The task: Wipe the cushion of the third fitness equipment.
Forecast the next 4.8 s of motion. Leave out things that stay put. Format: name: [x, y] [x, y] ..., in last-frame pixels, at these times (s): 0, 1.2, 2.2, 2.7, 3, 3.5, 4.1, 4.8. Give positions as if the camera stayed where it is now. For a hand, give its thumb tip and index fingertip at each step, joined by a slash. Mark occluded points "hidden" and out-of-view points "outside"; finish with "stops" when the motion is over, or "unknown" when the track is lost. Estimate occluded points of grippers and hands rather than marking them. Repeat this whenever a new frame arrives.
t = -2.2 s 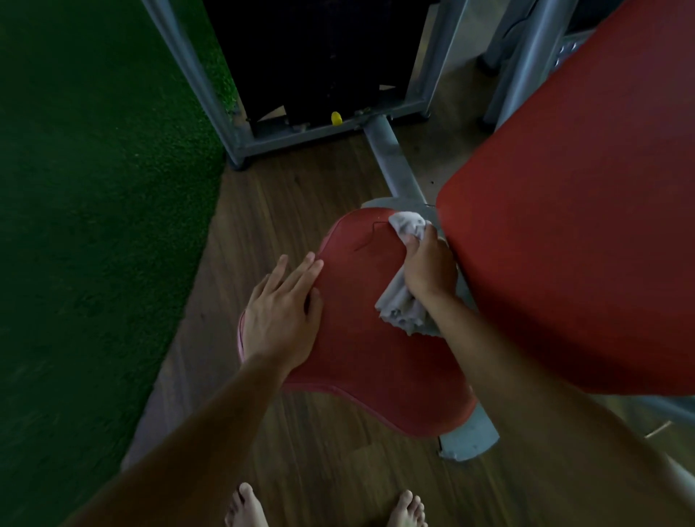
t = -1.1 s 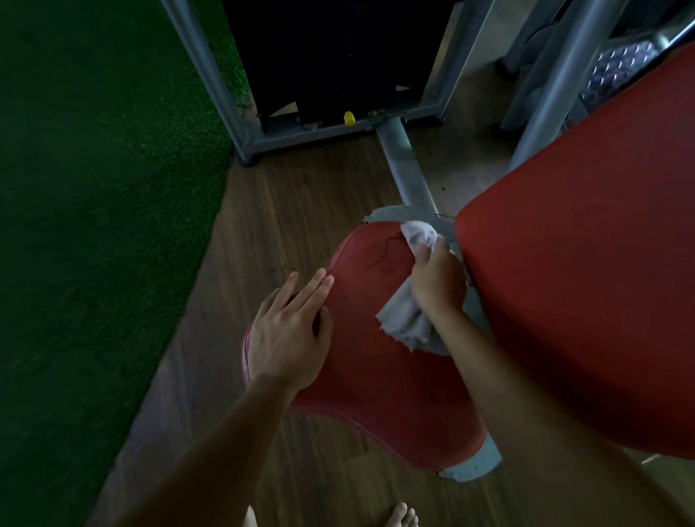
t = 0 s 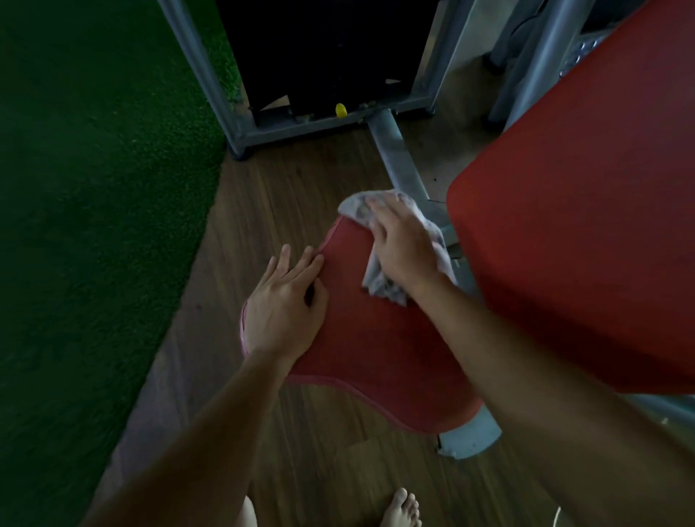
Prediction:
light grey cleaning cloth: [391, 244] [385, 243] [379, 309] [383, 379] [383, 404] [327, 441] [301, 417] [267, 413]
left hand: [313, 279]/[316, 256] [313, 280]/[316, 255] [307, 282]/[324, 256] [324, 300]/[336, 270] [333, 342]/[352, 304] [317, 339]/[340, 316] [310, 320]/[334, 307] [307, 314]/[332, 306]
right hand: [376, 220]/[367, 200] [375, 226]/[366, 213] [379, 295]/[383, 278] [374, 365]/[379, 339] [377, 390]/[381, 364] [329, 426]/[342, 415] [312, 403]/[326, 397] [295, 391]/[297, 394]

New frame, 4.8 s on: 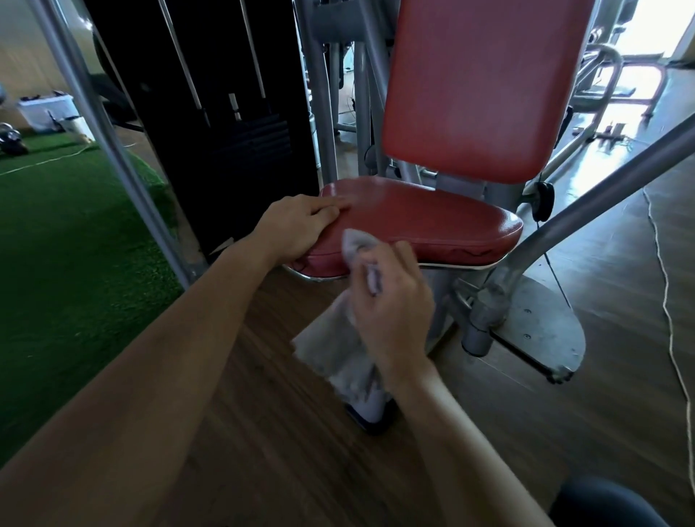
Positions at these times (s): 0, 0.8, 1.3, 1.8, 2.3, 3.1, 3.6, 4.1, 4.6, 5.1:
light grey cleaning cloth: [347, 324] [348, 321] [381, 319] [469, 315] [449, 304] [416, 311] [416, 300] [489, 264] [473, 271] [475, 273]
left hand: [335, 202]/[351, 198] [333, 200]/[351, 197] [334, 201]/[351, 197] [363, 207]/[369, 202] [388, 207]/[394, 195] [388, 211]/[396, 197] [390, 208]/[398, 195] stops
right hand: [362, 258]/[366, 263] [359, 261]/[364, 258] [387, 264]/[392, 265] [477, 267]/[488, 262] [460, 262]/[467, 268] [430, 261]/[434, 271] [438, 244]/[442, 248] [526, 224]/[538, 212] [526, 221]/[527, 213] [535, 229]/[534, 213]

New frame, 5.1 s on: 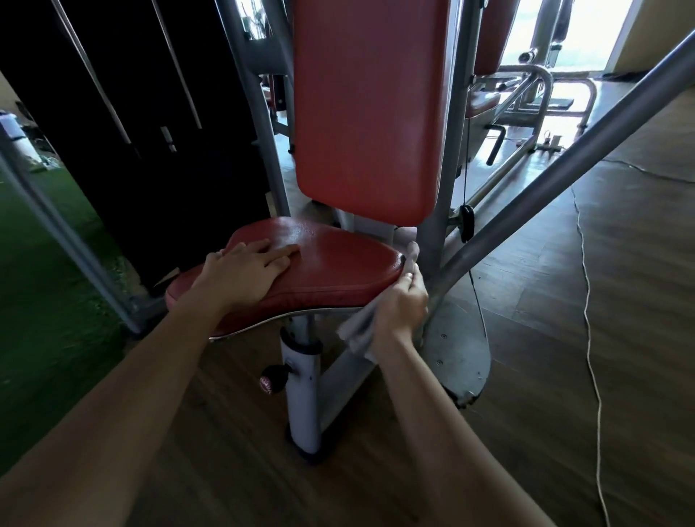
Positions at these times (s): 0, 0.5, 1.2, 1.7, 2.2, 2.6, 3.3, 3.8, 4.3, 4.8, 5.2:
light grey cleaning cloth: [367, 317] [370, 316] [379, 304] [338, 281] [335, 275] [333, 248] [292, 288] [258, 287] [158, 331] [174, 325] [175, 320]
left hand: [284, 258]/[297, 239] [285, 256]/[295, 240] [281, 259]/[294, 243] [263, 253]/[281, 239] [282, 244]/[301, 230] [272, 235]/[304, 226] [281, 242]/[304, 226] [262, 246]/[299, 235] [258, 253]/[284, 249] [250, 259]/[296, 245] [255, 256]/[301, 245]
right hand: [414, 276]/[419, 257] [410, 272]/[415, 255] [391, 266]/[390, 243] [299, 245]/[311, 237] [299, 239]/[312, 235] [315, 230]/[324, 225] [272, 248]/[298, 246] [237, 249]/[268, 252] [159, 321]/[174, 301] [171, 324]/[178, 316] [170, 319]/[176, 317]

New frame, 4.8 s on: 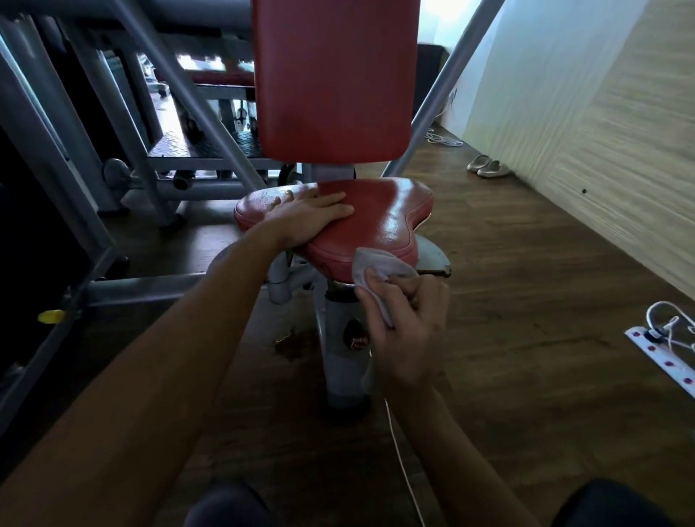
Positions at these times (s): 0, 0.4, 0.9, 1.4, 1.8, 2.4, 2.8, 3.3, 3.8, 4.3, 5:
light grey cleaning cloth: [378, 280] [373, 276] [382, 282] [398, 281] [391, 274] [397, 269] [407, 258] [398, 246] [399, 239] [309, 214] [312, 212]
left hand: [353, 209]/[344, 195] [352, 205]/[343, 195] [349, 208]/[342, 194] [352, 205]/[343, 194] [349, 206]/[343, 193] [349, 205]/[345, 192] [314, 204]/[327, 192] [311, 218]/[322, 202] [384, 198]/[361, 204] [296, 191]/[300, 190] [350, 181]/[325, 196]
right hand: [367, 285]/[376, 270] [364, 281]/[370, 275] [371, 287]/[377, 287] [393, 279]/[398, 281] [380, 275]/[389, 269] [390, 187]/[391, 185] [367, 198]/[361, 196] [357, 196]/[333, 194] [403, 195]/[392, 198] [385, 187]/[381, 197] [388, 189]/[382, 187]

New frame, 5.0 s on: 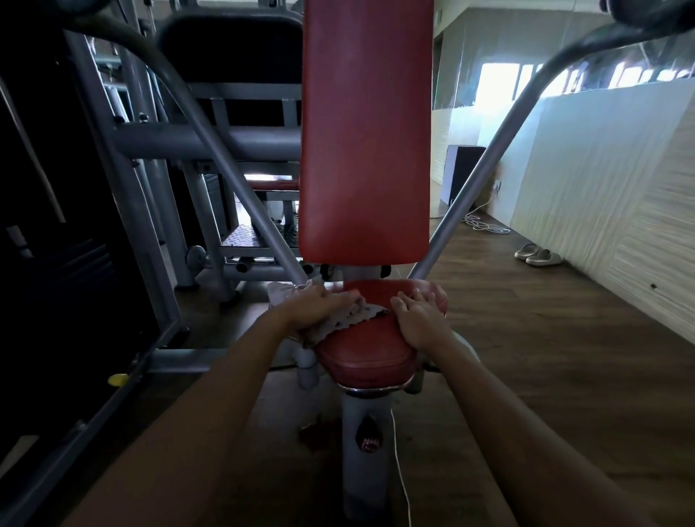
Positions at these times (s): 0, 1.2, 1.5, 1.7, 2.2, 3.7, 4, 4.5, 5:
light grey cleaning cloth: [328, 315] [278, 356] [279, 395] [301, 392] [340, 387] [350, 405] [338, 403] [334, 394] [324, 375]
left hand: [359, 292]/[342, 301] [245, 334]/[265, 336] [245, 374]/[263, 369] [262, 372]/[279, 364] [312, 350]/[308, 329] [327, 368]/[325, 341] [314, 352]/[306, 325] [312, 351]/[332, 346] [307, 331]/[303, 313]
right hand: [398, 296]/[397, 292] [388, 303]/[381, 301] [337, 324]/[329, 315] [339, 321]/[328, 313] [342, 318]/[331, 311] [351, 296]/[350, 314] [341, 303]/[337, 309] [335, 307]/[334, 295] [336, 307]/[336, 295]

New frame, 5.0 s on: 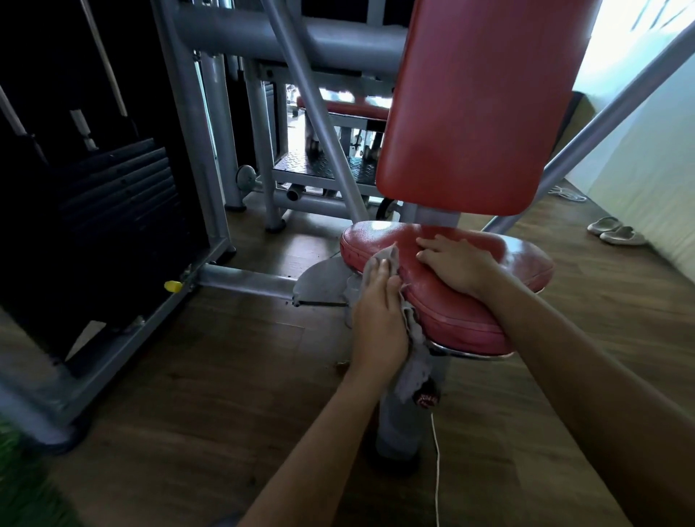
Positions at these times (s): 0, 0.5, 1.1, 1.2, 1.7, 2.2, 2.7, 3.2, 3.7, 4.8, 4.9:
light grey cleaning cloth: [404, 326] [398, 315] [367, 294] [361, 294] [366, 288] [356, 278] [354, 275] [351, 264] [346, 262] [436, 249] [419, 245]
left hand: [393, 274]/[385, 252] [390, 265]/[377, 248] [370, 253]/[354, 231] [357, 244]/[349, 232] [359, 250]/[350, 231] [352, 233]/[354, 223] [351, 229]/[357, 224] [355, 223]/[363, 221] [349, 219]/[355, 227] [471, 212]/[468, 228] [431, 198]/[438, 198]
right hand: [419, 252]/[416, 238] [419, 252]/[415, 237] [398, 242]/[400, 228] [398, 244]/[400, 228] [397, 241]/[397, 224] [396, 240]/[398, 224] [395, 239]/[398, 222] [394, 238]/[397, 223] [394, 238]/[397, 223] [498, 254]/[494, 236] [495, 253]/[490, 237]

